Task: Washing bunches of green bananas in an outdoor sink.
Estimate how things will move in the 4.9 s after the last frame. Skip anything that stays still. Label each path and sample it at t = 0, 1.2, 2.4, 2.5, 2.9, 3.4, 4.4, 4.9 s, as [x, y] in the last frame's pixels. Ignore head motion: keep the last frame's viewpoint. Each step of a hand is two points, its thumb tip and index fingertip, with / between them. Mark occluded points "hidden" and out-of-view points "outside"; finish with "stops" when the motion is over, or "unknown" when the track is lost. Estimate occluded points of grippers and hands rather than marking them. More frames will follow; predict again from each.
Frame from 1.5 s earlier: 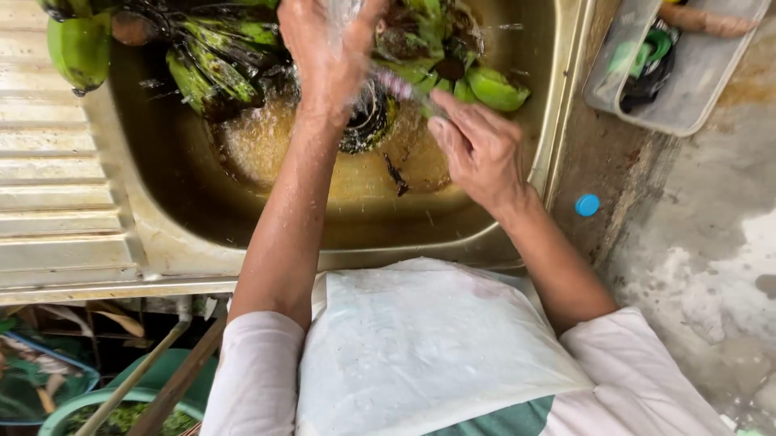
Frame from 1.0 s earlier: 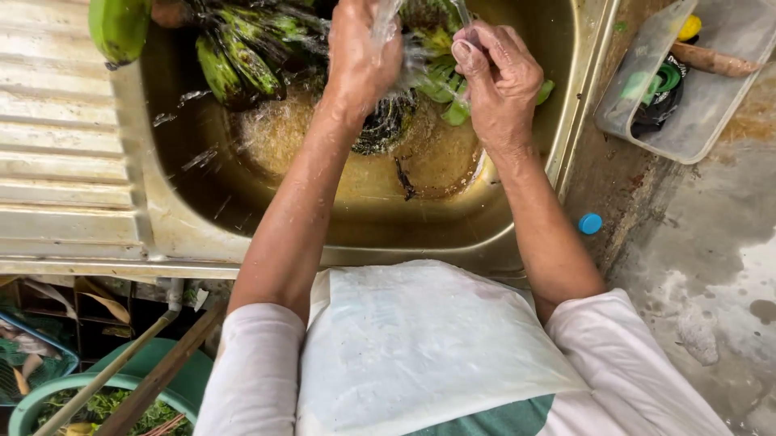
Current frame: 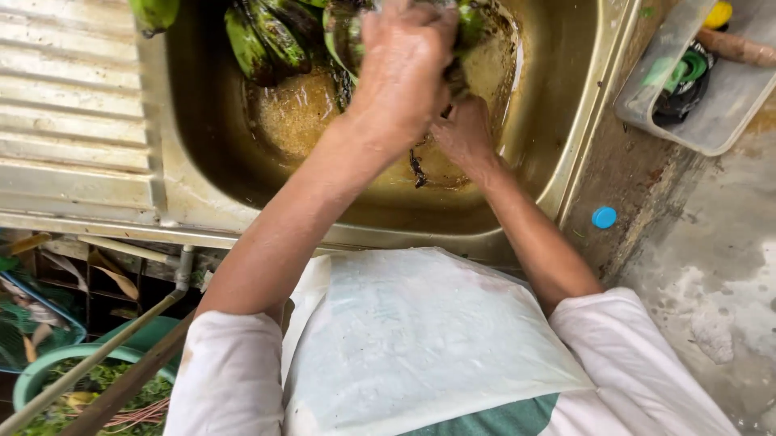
toothbrush with clear and orange handle: hidden [468, 125] [453, 57] [443, 50] [431, 43] outside [378, 115] [389, 84]
bunch of small green bananas: [400, 42] [397, 77] [385, 12] [383, 10] outside outside outside outside
left hand: [420, 65]/[449, 24] [424, 21]/[417, 12] [372, 76]/[424, 3] [370, 83]/outside [384, 74]/outside [368, 80]/[374, 53] [365, 73]/[372, 37] [364, 84]/[360, 30]
right hand: [411, 114]/[433, 93] [450, 145]/[454, 125] [475, 93]/[478, 65] [473, 97]/[473, 87] [434, 56]/[442, 53] outside [377, 172]/[374, 121] [372, 165]/[403, 96]

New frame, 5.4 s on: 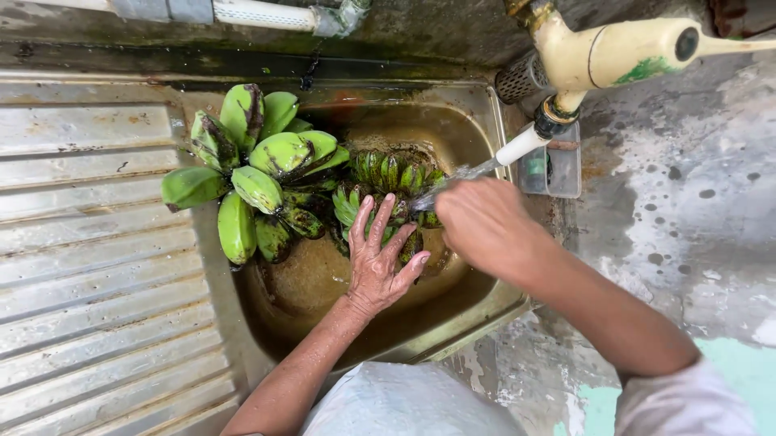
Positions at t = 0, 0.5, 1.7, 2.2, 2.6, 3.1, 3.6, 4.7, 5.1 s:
toothbrush with clear and orange handle: [433, 202] [438, 204] [447, 211] [428, 218] [413, 211] [429, 232] [444, 231] [465, 224] [440, 217]
bunch of small green bananas: [390, 200] [388, 201] [412, 201] [400, 209] [389, 203] [398, 216] [424, 214] [414, 216] [404, 213]
left hand: [425, 255]/[412, 226] [425, 259]/[409, 228] [439, 253]/[408, 206] [438, 269]/[406, 231] [437, 273]/[404, 233] [390, 221]/[378, 208] [422, 239]/[406, 219] [421, 251]/[402, 223] [422, 251]/[402, 221]
right hand: [463, 225]/[461, 224] [468, 219]/[468, 218] [472, 223]/[470, 225] [462, 228]/[466, 233] [447, 234]/[445, 228] [463, 238]/[449, 236] [467, 242]/[456, 230] [503, 239]/[490, 237] [469, 222]/[465, 227]

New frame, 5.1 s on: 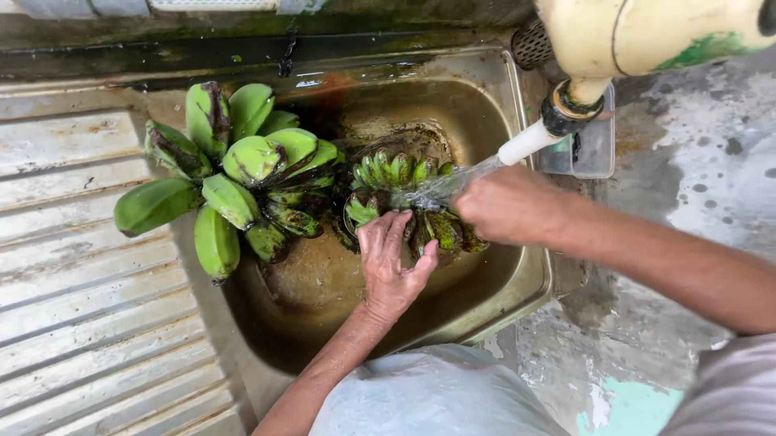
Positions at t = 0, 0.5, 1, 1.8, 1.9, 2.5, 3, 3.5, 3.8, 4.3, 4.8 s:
toothbrush with clear and orange handle: [453, 203] [480, 210] [496, 206] [446, 239] [442, 232] [419, 209] [417, 220] [423, 246] [415, 234] [431, 210] [445, 196]
bunch of small green bananas: [412, 201] [417, 204] [423, 175] [421, 170] [417, 170] [418, 169] [433, 170] [434, 164] [431, 169] [411, 160] [394, 179]
left hand: [432, 242]/[409, 210] [430, 242]/[407, 210] [421, 212]/[398, 175] [416, 216]/[412, 192] [413, 211]/[413, 190] [408, 207]/[416, 174] [404, 207]/[429, 169] [407, 200]/[407, 160] [416, 189]/[422, 137] [437, 156]/[408, 139] [387, 141]/[367, 128]
right hand: [486, 211]/[482, 216] [530, 232]/[511, 226] [513, 234]/[501, 223] [451, 261]/[451, 238] [446, 256]/[446, 229] [422, 216]/[416, 225] [420, 240]/[416, 236] [428, 253]/[430, 262] [421, 249]/[424, 253] [436, 231]/[439, 218] [446, 212]/[444, 211]

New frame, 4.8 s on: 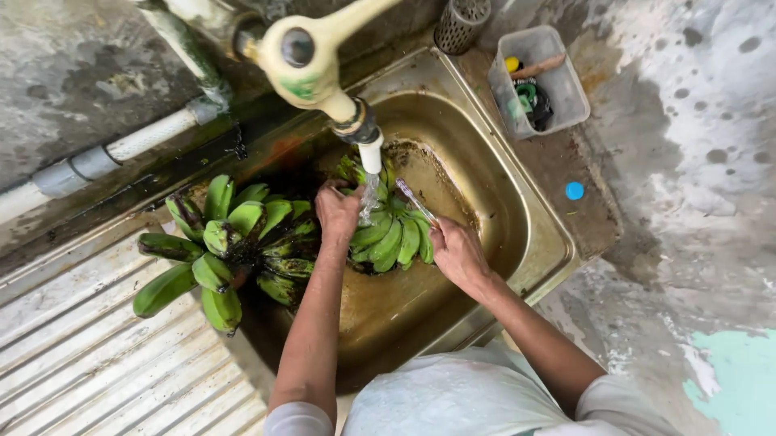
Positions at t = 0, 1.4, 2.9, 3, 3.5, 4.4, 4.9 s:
toothbrush with clear and orange handle: [428, 214] [412, 221] [421, 219] [416, 220] [407, 222] [413, 230] [420, 226]
bunch of small green bananas: [386, 216] [388, 191] [381, 208] [383, 211] [392, 205] [384, 216] [393, 212]
left hand: [364, 188]/[347, 184] [368, 192]/[337, 178] [349, 185]/[351, 189] [353, 187]/[352, 193] [371, 204]/[351, 193] [378, 250]/[373, 218] [387, 240]/[376, 213]
right hand: [434, 228]/[434, 228] [424, 237]/[412, 225] [434, 226]/[431, 225] [432, 230]/[428, 231] [432, 239]/[428, 245] [431, 249]/[431, 255] [433, 247]/[435, 251]

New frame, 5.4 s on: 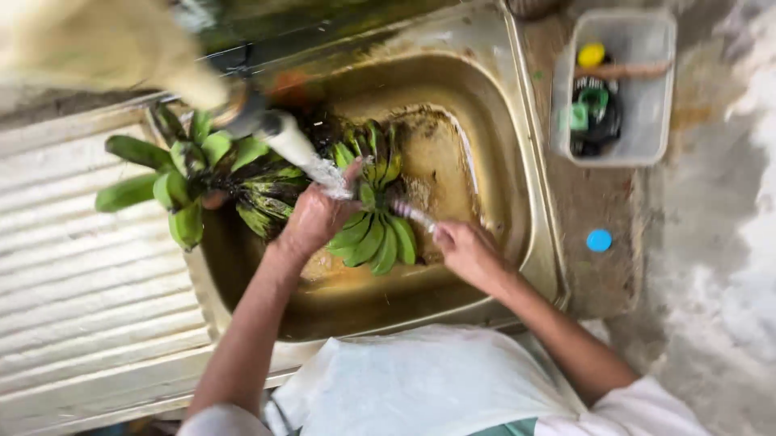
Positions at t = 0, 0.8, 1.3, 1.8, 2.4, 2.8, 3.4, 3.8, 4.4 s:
toothbrush with clear and orange handle: [429, 224] [403, 229] [400, 225] [419, 223] [342, 162] [347, 146] [406, 128] [434, 123] [391, 125]
bunch of small green bananas: [370, 200] [370, 219] [369, 223] [368, 214] [376, 203] [387, 199] [403, 195] [417, 186] [367, 189]
left hand: [353, 203]/[354, 161] [391, 196]/[363, 182] [386, 197]/[364, 184] [376, 197]/[348, 180] [342, 188]/[320, 181] [349, 204]/[334, 192] [386, 201]/[355, 197] [424, 215]/[400, 185] [363, 200]/[340, 180]
right hand: [440, 237]/[437, 242] [438, 254]/[411, 221] [437, 236]/[405, 215] [440, 237]/[423, 213] [370, 178]/[359, 164] [354, 180]/[357, 167] [380, 143]/[401, 144] [408, 163]/[427, 142] [372, 172]/[384, 144]

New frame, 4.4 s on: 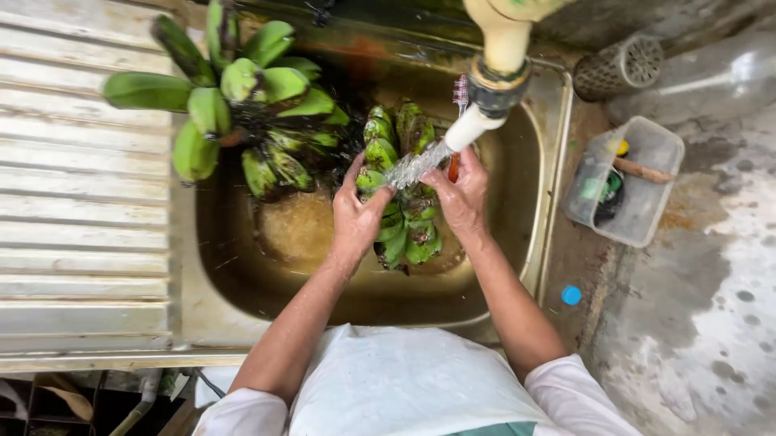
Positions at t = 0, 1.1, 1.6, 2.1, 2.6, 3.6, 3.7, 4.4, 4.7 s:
toothbrush with clear and orange handle: [457, 136] [424, 150] [410, 193] [396, 236] [368, 240] [384, 243] [384, 240] [392, 210] [367, 248]
bunch of small green bananas: [400, 185] [371, 178] [367, 177] [370, 183] [355, 190] [373, 193] [369, 195] [358, 194] [351, 187]
left hand: [392, 194]/[367, 163] [363, 188]/[338, 163] [358, 189]/[332, 166] [357, 187]/[338, 165] [334, 187]/[316, 170] [377, 217]/[346, 175] [360, 206]/[344, 172] [357, 194]/[347, 169] [338, 182]/[340, 163]
right hand: [419, 172]/[438, 150] [420, 192]/[420, 179] [408, 270]/[393, 214] [420, 280]/[403, 229] [394, 282]/[379, 233] [394, 282]/[391, 238] [411, 266]/[396, 235] [420, 221]/[389, 224] [388, 237]/[368, 232]

